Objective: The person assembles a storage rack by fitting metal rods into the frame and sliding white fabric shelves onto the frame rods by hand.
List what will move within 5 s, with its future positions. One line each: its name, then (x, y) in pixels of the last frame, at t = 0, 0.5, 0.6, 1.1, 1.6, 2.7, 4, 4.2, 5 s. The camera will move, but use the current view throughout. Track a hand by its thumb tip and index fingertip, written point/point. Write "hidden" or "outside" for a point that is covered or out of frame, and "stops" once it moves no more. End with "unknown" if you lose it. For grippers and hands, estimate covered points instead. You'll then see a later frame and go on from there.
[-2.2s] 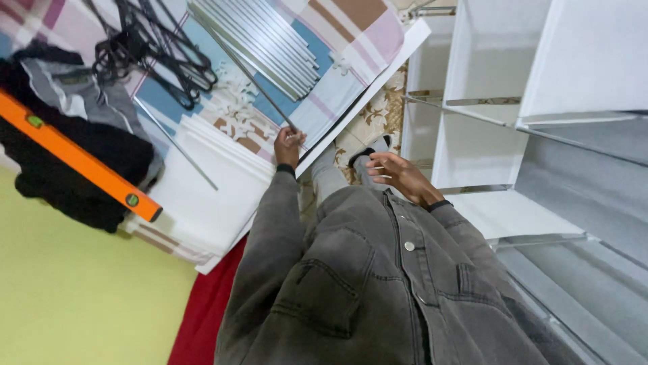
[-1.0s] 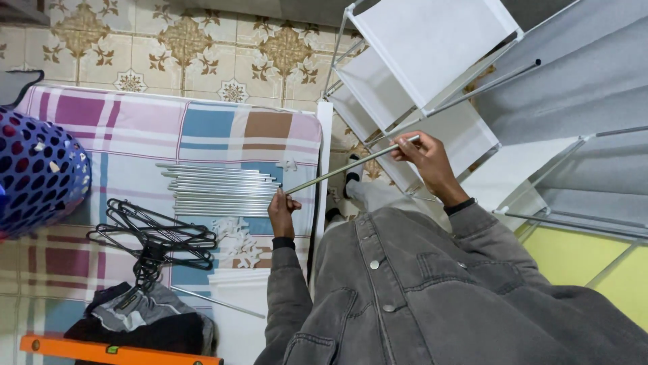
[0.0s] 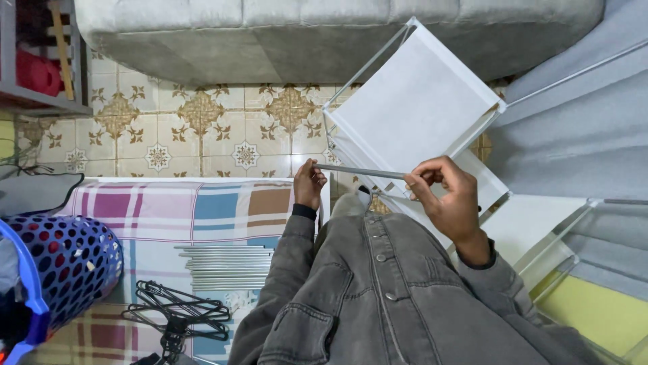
silver metal rod: (362, 171) (371, 158) (364, 156) (334, 156) (295, 100) outside outside outside outside
left hand: (309, 161)/(315, 162) (307, 148)/(306, 160) (299, 144)/(300, 155) (293, 125)/(295, 136) (270, 98)/(271, 98) (135, 24)/(141, 28) outside outside (314, 3)/(319, 4)
right hand: (405, 178)/(413, 173) (425, 163)/(426, 148) (418, 166)/(418, 151) (361, 194)/(356, 175) (317, 119)/(315, 113) outside outside outside (351, 29)/(356, 28)

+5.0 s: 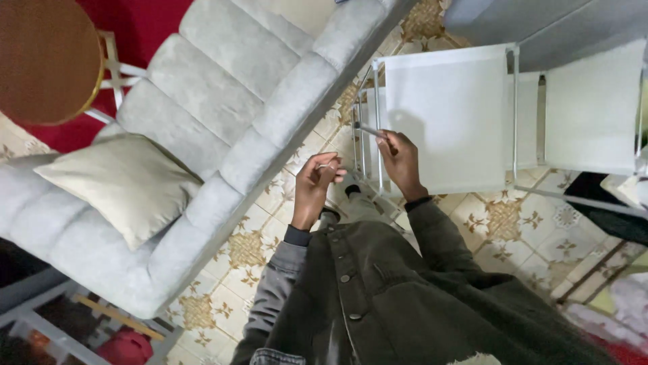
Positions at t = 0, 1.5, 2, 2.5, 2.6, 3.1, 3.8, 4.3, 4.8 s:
silver metal rod: (373, 132) (450, 64) (440, 57) (426, 54) (420, 56) (433, 17) outside stops
left hand: (334, 164)/(335, 156) (378, 162)/(374, 156) (346, 137)/(345, 129) (332, 164)/(329, 157) (333, 169)/(331, 162) (360, 200)/(361, 191) (450, 196)/(450, 186) (560, 197)/(557, 185) (565, 182)/(563, 172)
right hand: (378, 140)/(380, 132) (380, 75)/(385, 78) (376, 74)/(380, 75) (383, 80)/(386, 71) (387, 87)/(396, 72) (403, 177)/(407, 167) (471, 200)/(468, 191) (538, 195)/(531, 186) (548, 192)/(536, 182)

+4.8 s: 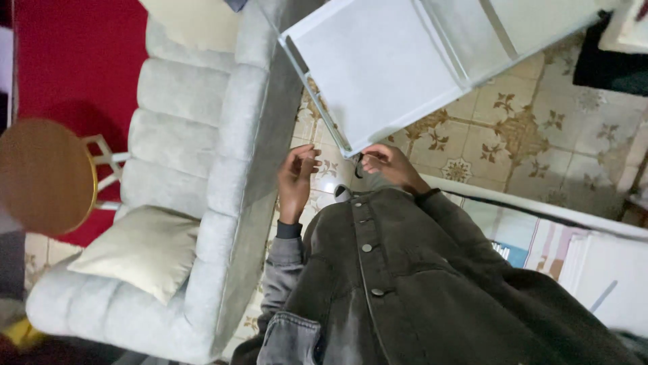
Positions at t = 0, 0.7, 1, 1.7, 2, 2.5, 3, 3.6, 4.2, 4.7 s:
left hand: (311, 156)/(312, 147) (291, 173)/(293, 166) (296, 152)/(291, 148) (290, 138)/(289, 131) (251, 157)/(255, 152) (335, 151)/(342, 146) (513, 159)/(515, 152) (590, 90)/(591, 82) (591, 117)/(596, 107) (566, 124)/(565, 111)
right hand: (367, 157)/(364, 152) (342, 158)/(341, 154) (318, 171)/(323, 167) (290, 164)/(297, 159) (285, 148)/(290, 145) (364, 151)/(367, 142) (506, 130)/(502, 121) (566, 110)/(556, 88) (589, 121)/(577, 105) (562, 122)/(545, 121)

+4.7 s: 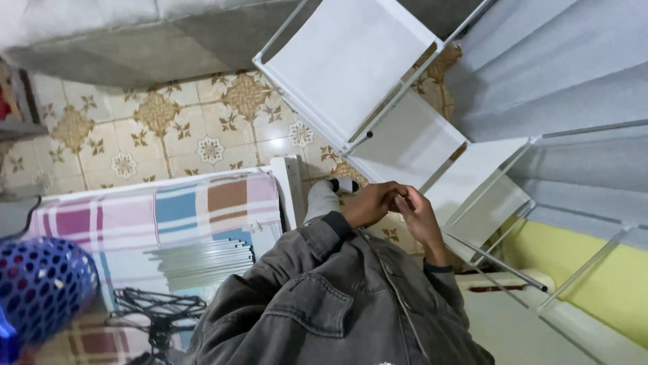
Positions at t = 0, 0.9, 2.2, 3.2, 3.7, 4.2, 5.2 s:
silver metal rod: hidden hidden (172, 269) (276, 181) (273, 171) (276, 141) (242, 90)
left hand: (396, 197)/(405, 191) (242, 231)/(250, 220) (209, 251)/(207, 253) (282, 213)/(283, 207) (286, 195)/(286, 188) (265, 160)/(259, 150) (249, 88)/(240, 77)
right hand: (396, 196)/(392, 188) (245, 240)/(247, 228) (207, 255)/(209, 245) (275, 218)/(280, 200) (267, 180)/(265, 174) (252, 142)/(259, 141) (223, 91)/(228, 85)

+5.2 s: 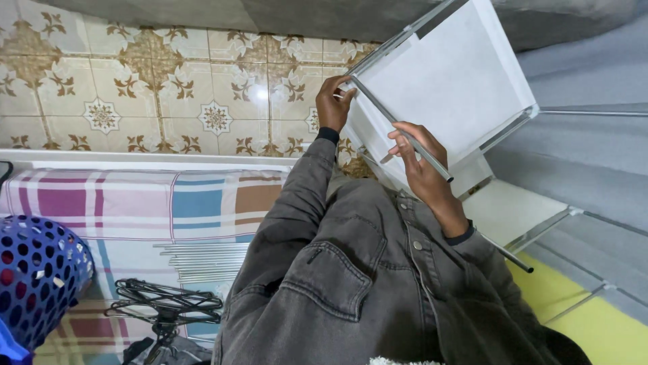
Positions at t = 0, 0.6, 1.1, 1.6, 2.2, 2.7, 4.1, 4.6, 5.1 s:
silver metal rod: (400, 127) (398, 116) (384, 76) (383, 79) (382, 76) (339, 60) (339, 60) hidden hidden
left hand: (355, 90)/(350, 77) (352, 93)/(350, 80) (352, 90)/(348, 81) (353, 90)/(349, 84) (355, 90)/(352, 84) (345, 133)/(343, 128) outside outside outside
right hand: (400, 137)/(396, 124) (392, 117)/(390, 107) (371, 72)/(369, 75) (369, 72)/(367, 73) (375, 75)/(374, 71) (407, 170)/(427, 133) outside outside outside

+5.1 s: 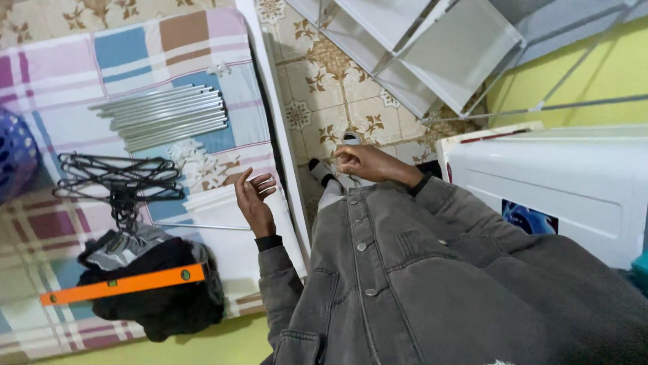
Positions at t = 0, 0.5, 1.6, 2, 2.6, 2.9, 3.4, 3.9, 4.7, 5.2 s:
silver metal rod: (202, 226) (202, 226) (202, 226) (202, 226) (167, 162) (185, 142) (196, 166) stops
white fabric shelf sheet: (235, 243) (235, 243) (235, 243) (235, 243) (139, 211) (142, 205) (154, 196) (124, 186) (238, 38) (343, 46)
left hand: (244, 183)/(251, 169) (279, 182)/(285, 177) (243, 180)/(245, 172) (180, 186)/(176, 195) (145, 166)/(151, 168) (139, 151)/(146, 152) (151, 165)/(152, 167) (216, 196)/(220, 192) (329, 114)/(271, 79) (288, 108)/(300, 82)
right hand: (341, 169)/(336, 155) (330, 148)/(323, 138) (261, 139)/(262, 140) (216, 140)/(209, 132) (198, 147)/(202, 145) (215, 157)/(216, 150) (223, 160)/(228, 157) (222, 125)/(226, 127) (320, 90)/(318, 92) (355, 83)/(353, 74)

